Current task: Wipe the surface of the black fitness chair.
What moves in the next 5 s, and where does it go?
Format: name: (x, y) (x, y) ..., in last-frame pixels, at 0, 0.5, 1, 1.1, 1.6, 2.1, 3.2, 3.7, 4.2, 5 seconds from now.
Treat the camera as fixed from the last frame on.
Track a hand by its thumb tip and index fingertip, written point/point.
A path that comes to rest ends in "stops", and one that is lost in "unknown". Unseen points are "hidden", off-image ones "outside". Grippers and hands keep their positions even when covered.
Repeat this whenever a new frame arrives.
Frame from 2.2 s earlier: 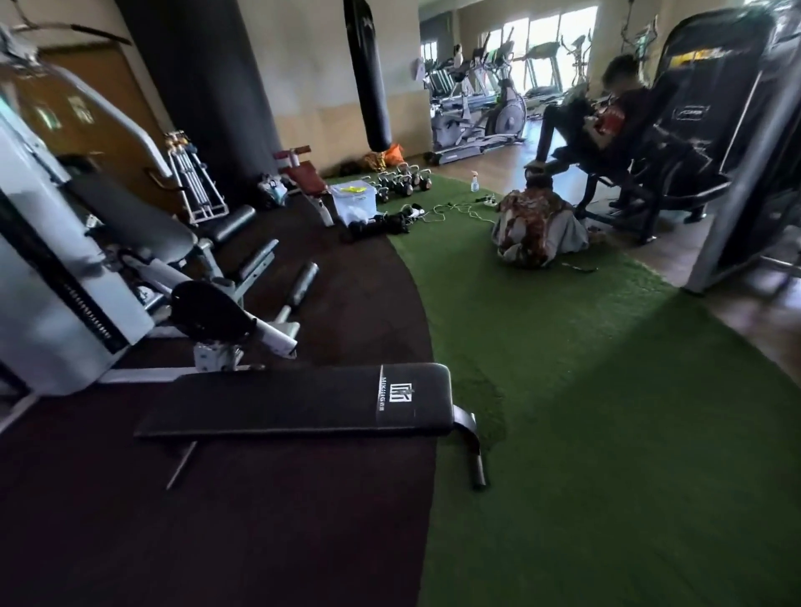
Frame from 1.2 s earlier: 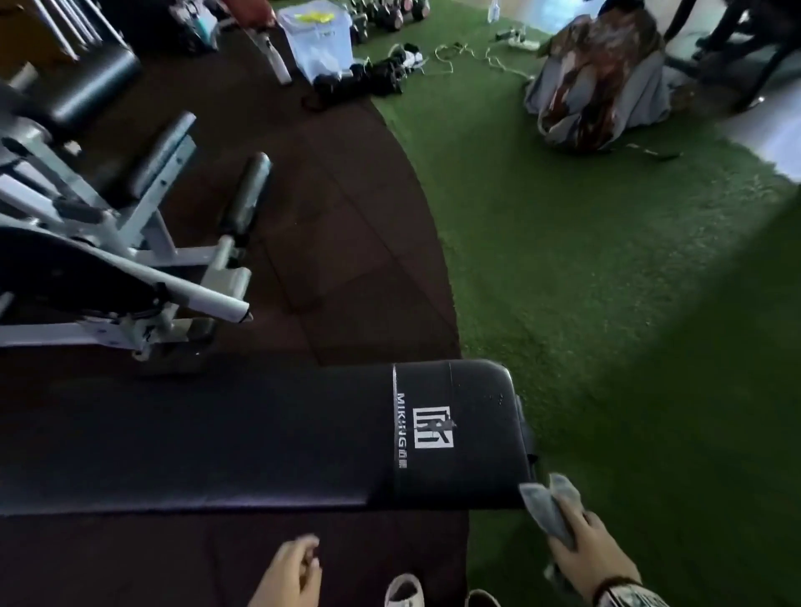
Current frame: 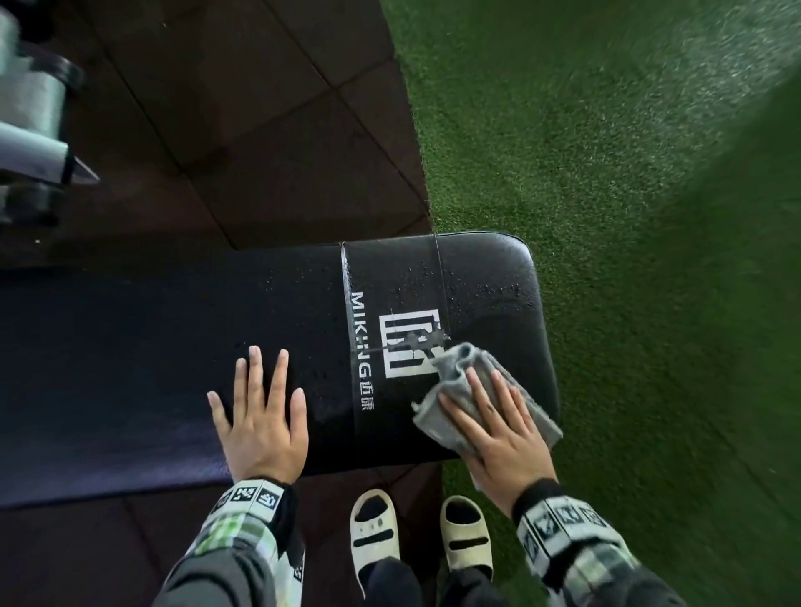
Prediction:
gray cleaning rag: (476, 398) (496, 351) (517, 346) (506, 339) (513, 379) (499, 263) (465, 260) (463, 279) (488, 243) (522, 268)
left hand: (294, 394)/(278, 356) (294, 394)/(278, 355) (295, 394)/(279, 355) (294, 394)/(278, 356) (298, 378)/(283, 340) stops
right hand: (459, 443)/(448, 392) (459, 388)/(464, 340) (497, 379)/(501, 333) (472, 374)/(481, 328) (491, 411)/(484, 372) (481, 287)/(476, 245) (443, 287)/(431, 245) (434, 308)/(425, 273) (474, 243)/(470, 218) (508, 267)/(512, 232)

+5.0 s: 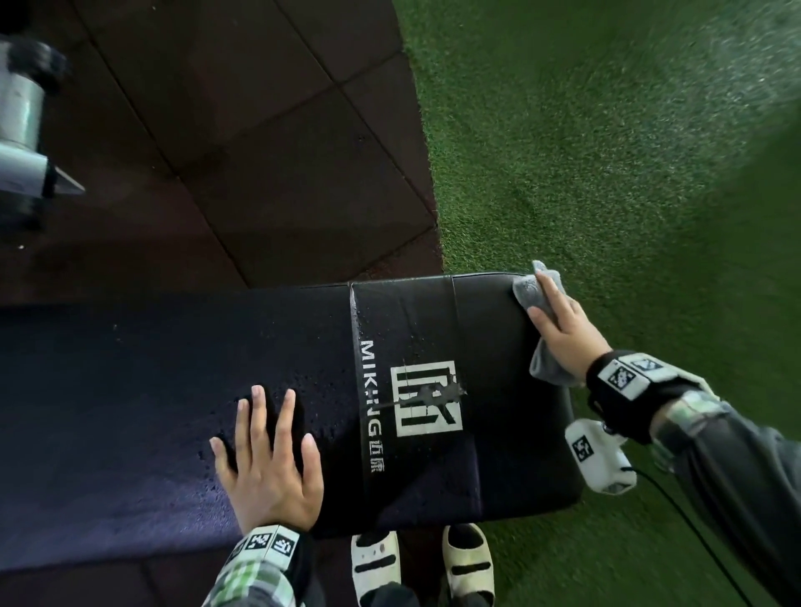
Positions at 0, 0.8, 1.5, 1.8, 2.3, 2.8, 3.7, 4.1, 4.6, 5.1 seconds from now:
gray cleaning rag: (544, 313) (554, 375) (566, 412) (574, 460) (530, 504) (530, 502) (499, 451) (433, 492) (414, 465) (428, 433)
left hand: (305, 437)/(285, 396) (303, 436)/(283, 394) (307, 437)/(292, 394) (284, 448)/(287, 403) (279, 454)/(284, 403) (279, 453)/(281, 404) (262, 451)/(252, 398) stops
right hand: (529, 311)/(534, 272) (543, 368)/(558, 325) (559, 396)/(576, 366) (557, 457)/(591, 436) (523, 491)/(568, 495) (519, 488)/(570, 492) (451, 449)/(477, 406) (401, 535)/(391, 482) (374, 505)/(367, 454) (379, 467)/(389, 409)

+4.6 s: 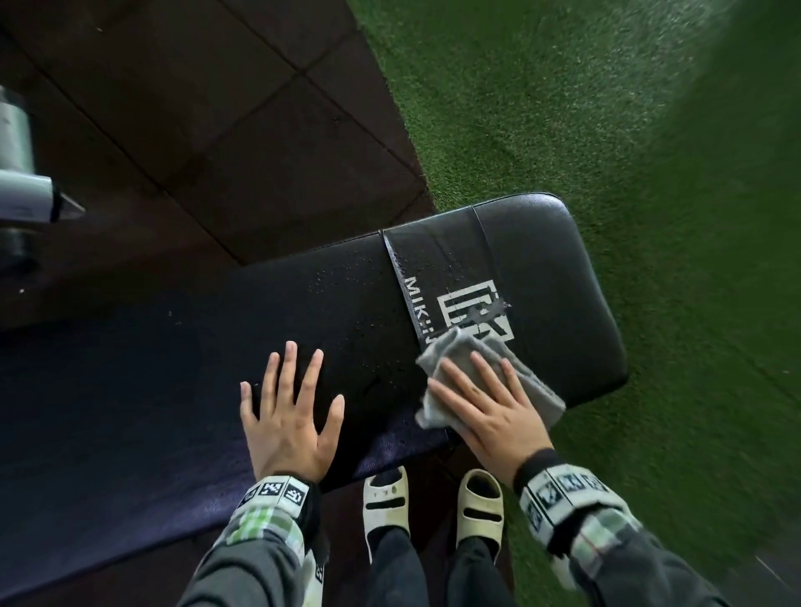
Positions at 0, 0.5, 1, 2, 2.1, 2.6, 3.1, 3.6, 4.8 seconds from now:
gray cleaning rag: (479, 377) (485, 344) (527, 300) (470, 326) (495, 325) (455, 237) (484, 228) (477, 232) (399, 236)
left hand: (336, 398)/(314, 355) (335, 398)/(313, 355) (337, 398)/(315, 354) (337, 401)/(317, 356) (337, 400)/(317, 356) (324, 377)/(304, 334) stops
right hand: (452, 420)/(434, 378) (448, 386)/(445, 334) (494, 310)/(502, 269) (452, 362)/(438, 313) (477, 360)/(471, 307) (424, 254)/(422, 214) (460, 246)/(456, 205) (465, 258)/(445, 216) (367, 242)/(343, 227)

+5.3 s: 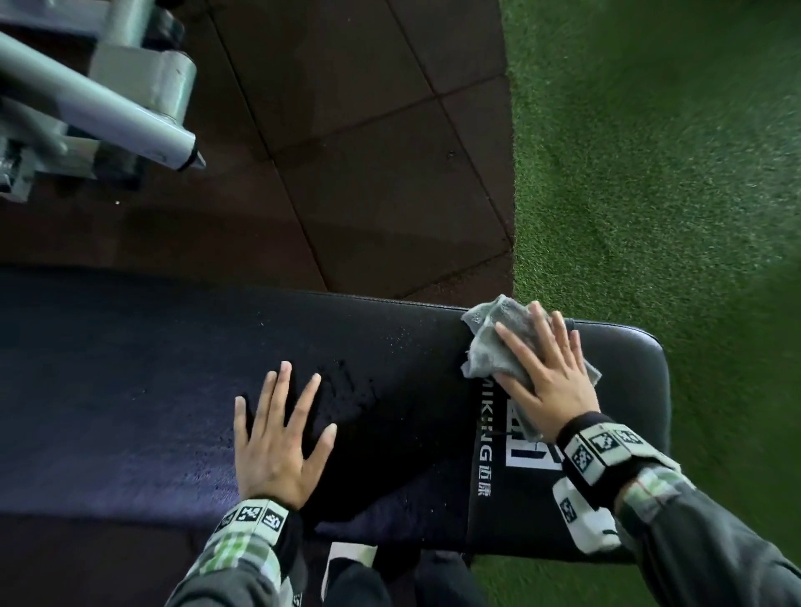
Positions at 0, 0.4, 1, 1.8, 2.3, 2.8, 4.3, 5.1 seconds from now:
gray cleaning rag: (517, 350) (447, 334) (488, 329) (463, 332) (522, 387) (439, 472) (450, 511) (392, 515)
left hand: (333, 421)/(315, 377) (328, 428)/(311, 378) (328, 427)/(310, 378) (326, 427)/(309, 378) (327, 425)/(310, 378) (318, 439)/(303, 394) (311, 445)/(301, 398) (258, 456)/(250, 409)
right hand: (499, 372)/(501, 321) (418, 357)/(411, 320) (460, 346)/(449, 310) (436, 356)/(422, 324) (507, 421)/(484, 375) (435, 523)/(398, 491) (456, 560)/(408, 528) (398, 560)/(352, 541)

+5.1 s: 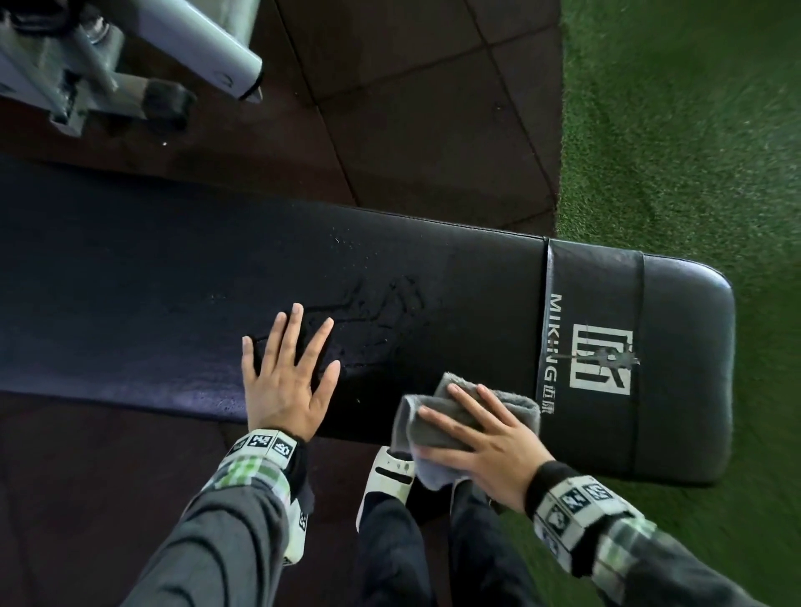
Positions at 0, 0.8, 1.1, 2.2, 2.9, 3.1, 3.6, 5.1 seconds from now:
gray cleaning rag: (457, 426) (476, 427) (468, 367) (409, 331) (402, 329) (457, 348) (404, 326) (401, 230)
left hand: (333, 363)/(324, 320) (334, 361)/(326, 321) (334, 361)/(325, 320) (315, 333)/(305, 292) (315, 333)/(305, 292) (315, 332)/(305, 291) (314, 334)/(305, 293) (268, 310)/(259, 268)
right hand: (464, 465)/(419, 447) (480, 465)/(432, 444) (454, 404)/(429, 364) (403, 366)/(369, 340) (394, 363)/(361, 338) (453, 384)/(417, 350) (396, 366)/(364, 338) (374, 234)/(366, 199)

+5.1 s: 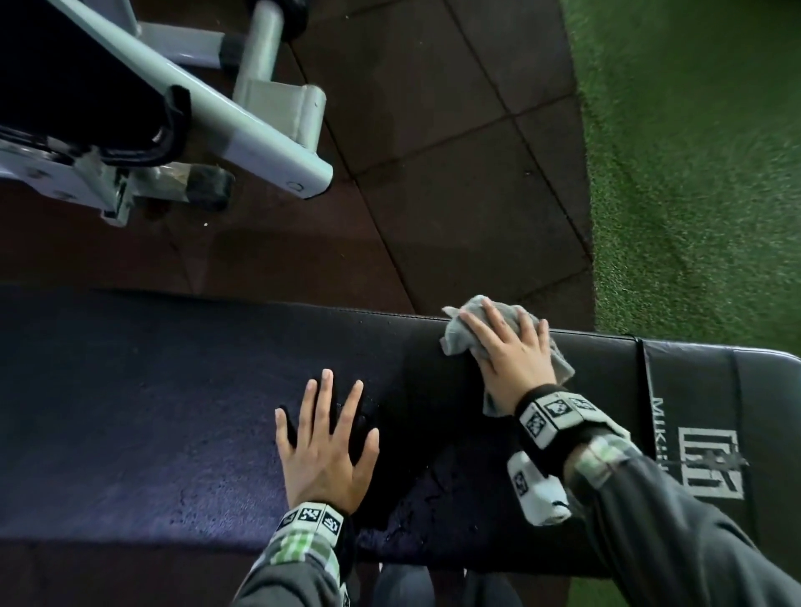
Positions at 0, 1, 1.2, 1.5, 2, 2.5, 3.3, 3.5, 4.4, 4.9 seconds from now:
gray cleaning rag: (501, 343) (520, 368) (506, 343) (466, 341) (518, 343) (614, 356) (584, 457) (580, 513) (490, 560) (560, 563)
left hand: (373, 433)/(356, 386) (373, 432)/(356, 387) (373, 432)/(356, 387) (374, 425)/(355, 388) (374, 424)/(355, 388) (375, 425)/(354, 388) (370, 448)/(362, 395) (361, 458)/(360, 403) stops
right hand: (473, 347)/(459, 311) (501, 400)/(477, 360) (472, 355)/(454, 312) (428, 336)/(420, 303) (474, 332)/(474, 311) (584, 335)/(585, 312) (551, 467)/(562, 420) (545, 514)/(569, 472) (477, 542)/(536, 563) (552, 544)/(608, 564)

